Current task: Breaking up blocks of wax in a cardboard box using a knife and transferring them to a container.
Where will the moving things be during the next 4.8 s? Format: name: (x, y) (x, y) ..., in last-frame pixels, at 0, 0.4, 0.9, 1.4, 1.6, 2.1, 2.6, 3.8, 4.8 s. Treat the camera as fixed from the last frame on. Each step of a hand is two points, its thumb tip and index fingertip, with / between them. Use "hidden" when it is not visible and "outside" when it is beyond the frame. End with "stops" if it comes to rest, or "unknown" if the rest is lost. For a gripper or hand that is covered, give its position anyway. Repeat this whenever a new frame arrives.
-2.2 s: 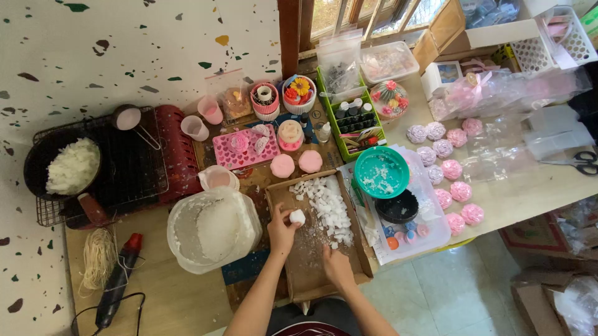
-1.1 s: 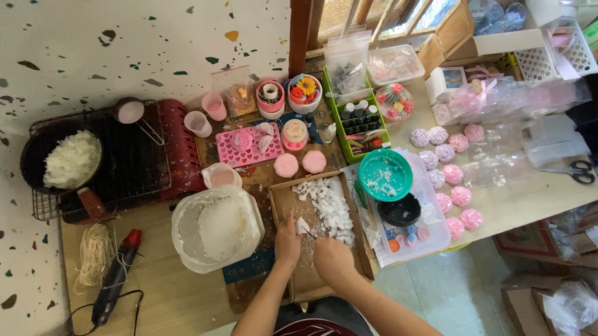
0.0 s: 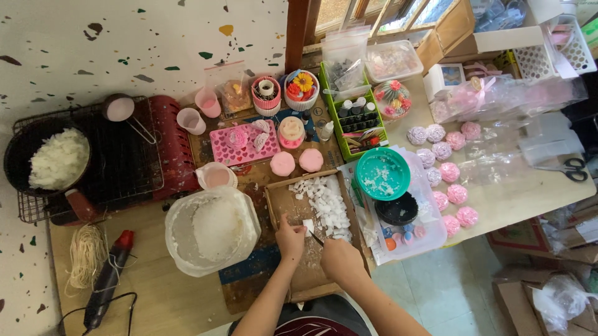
small knife: (317, 239) (298, 223) (294, 222) (309, 233) (313, 242) (311, 233) (312, 233) (300, 233) (301, 233)
white wax block: (307, 226) (307, 226) (307, 226) (307, 226) (306, 225) (301, 214) (299, 213) (298, 216) (305, 223)
left hand: (304, 226)/(288, 213) (301, 225)/(288, 215) (305, 224)/(291, 217) (304, 227)/(289, 218) (304, 227)/(289, 218) (302, 222)/(289, 216) (305, 217)/(284, 205) (291, 208)/(283, 206) (295, 212)/(284, 206)
right hand: (330, 258)/(331, 258) (310, 233)/(314, 233) (303, 226)/(308, 221) (311, 251)/(312, 247) (319, 261)/(324, 260) (314, 246)/(320, 249) (317, 249)/(322, 253) (308, 248)/(311, 246) (304, 248)/(311, 250)

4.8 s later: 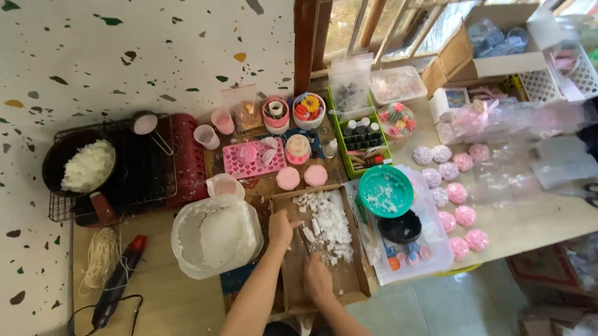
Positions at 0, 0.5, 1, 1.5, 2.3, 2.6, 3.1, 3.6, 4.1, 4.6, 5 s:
small knife: (304, 244) (318, 234) (313, 241) (308, 239) (304, 242) (306, 245) (314, 240) (309, 240) (303, 241) (298, 245) (297, 247)
left hand: (299, 222)/(288, 216) (297, 233)/(305, 217) (292, 235)/(295, 215) (293, 235)/(293, 216) (293, 222)/(287, 217) (299, 224)/(283, 212) (296, 254)/(297, 232) (295, 215)/(289, 209) (295, 218)/(290, 218) (292, 223)/(282, 222) (287, 223)/(285, 225)
right hand: (307, 258)/(314, 261) (322, 255)/(330, 258) (314, 258)/(320, 261) (312, 253)/(317, 257) (310, 257)/(318, 261) (310, 260)/(317, 263) (318, 256)/(326, 262) (313, 253)/(319, 257) (308, 255)/(316, 260) (302, 261)/(309, 264) (300, 261)/(307, 266)

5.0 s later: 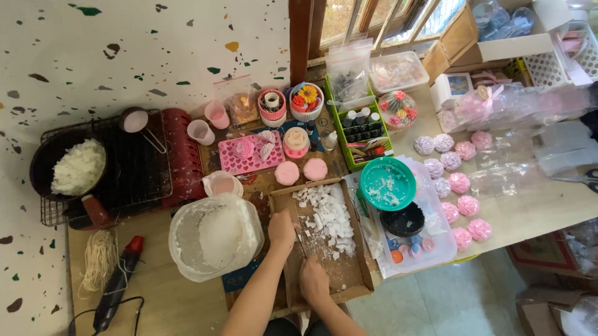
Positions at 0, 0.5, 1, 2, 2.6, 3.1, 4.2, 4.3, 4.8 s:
small knife: (301, 245) (308, 251) (321, 238) (311, 237) (306, 238) (306, 237) (313, 239) (313, 239) (308, 237)
left hand: (290, 221)/(288, 223) (281, 226)/(284, 208) (288, 235)/(294, 214) (297, 233)/(302, 217) (295, 216)/(291, 206) (302, 220)/(288, 214) (294, 237)/(293, 223) (297, 233)/(294, 218) (297, 231)/(296, 224)
right hand: (304, 259)/(311, 264) (313, 271)/(322, 273) (328, 253)/(335, 257) (314, 250)/(322, 254) (312, 251)/(320, 255) (312, 253)/(320, 256) (319, 251)/(322, 261) (320, 251)/(322, 264) (317, 249)/(317, 257)

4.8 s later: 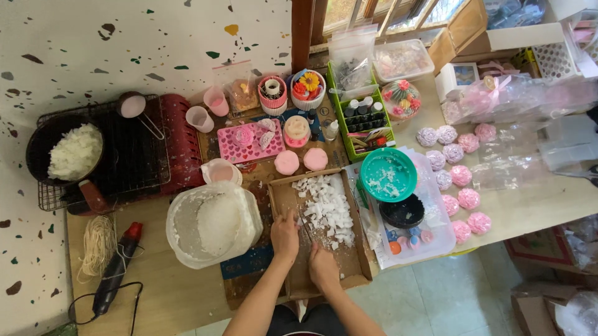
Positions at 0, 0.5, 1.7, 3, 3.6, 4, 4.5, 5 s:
small knife: (306, 231) (308, 231) (337, 233) (302, 244) (317, 233) (310, 233) stops
small white wax chunk: hidden hidden (320, 225) (284, 194) (303, 223) stops
left hand: (294, 225)/(294, 217) (293, 223)/(293, 218) (313, 233)/(321, 224) (287, 197)/(269, 185) (296, 227)/(298, 209) (294, 225)/(296, 208) (294, 224)/(294, 211) (294, 224)/(296, 217)
right hand: (315, 242)/(314, 250) (315, 243)/(315, 251) (343, 251)/(340, 269) (306, 250)/(310, 265) (322, 244)/(321, 254) (316, 242)/(317, 259) stops

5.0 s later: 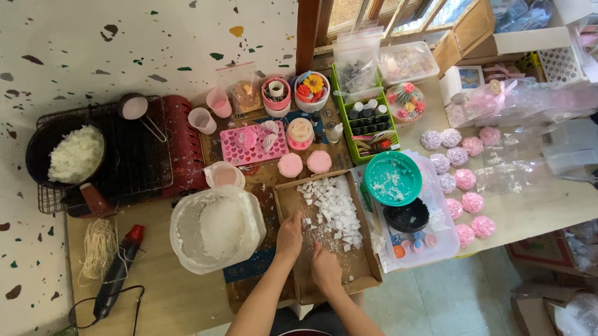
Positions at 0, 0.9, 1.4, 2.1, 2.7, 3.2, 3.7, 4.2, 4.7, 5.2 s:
small knife: (310, 231) (323, 229) (321, 234) (308, 231) (310, 230) (309, 228) (310, 227) (304, 221) (309, 231) (306, 228)
left hand: (298, 224)/(300, 216) (304, 234)/(305, 217) (302, 225)/(294, 207) (300, 223)/(292, 206) (295, 221)/(294, 203) (295, 220)/(295, 211) (294, 217)/(295, 210) (298, 220)/(294, 213) stops

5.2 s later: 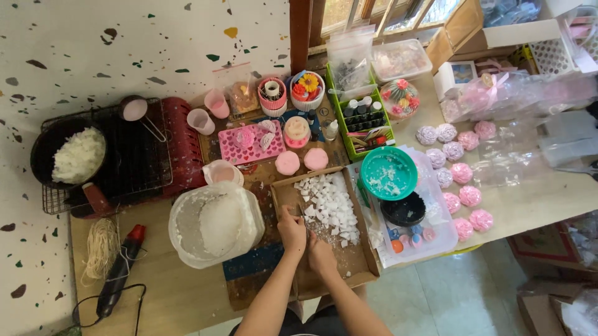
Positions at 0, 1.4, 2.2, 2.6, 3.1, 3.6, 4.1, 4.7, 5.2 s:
small knife: (306, 225) (313, 226) (307, 227) (303, 228) (341, 219) (358, 210) (360, 222) (321, 245) (331, 217)
left hand: (300, 218)/(292, 208) (292, 221)/(290, 201) (289, 223)/(288, 204) (291, 221)/(290, 203) (320, 201)/(326, 187) (335, 185)/(340, 173) (331, 185)/(351, 167) (335, 180)/(344, 171) (306, 189)/(299, 178)
right hand: (313, 231)/(314, 247) (317, 236)/(318, 250) (312, 236)/(315, 255) (309, 237)/(313, 254) (346, 237)/(340, 253) (362, 218)/(360, 232) (365, 234)/(365, 248) (332, 253)/(334, 263) (335, 226)/(335, 240)

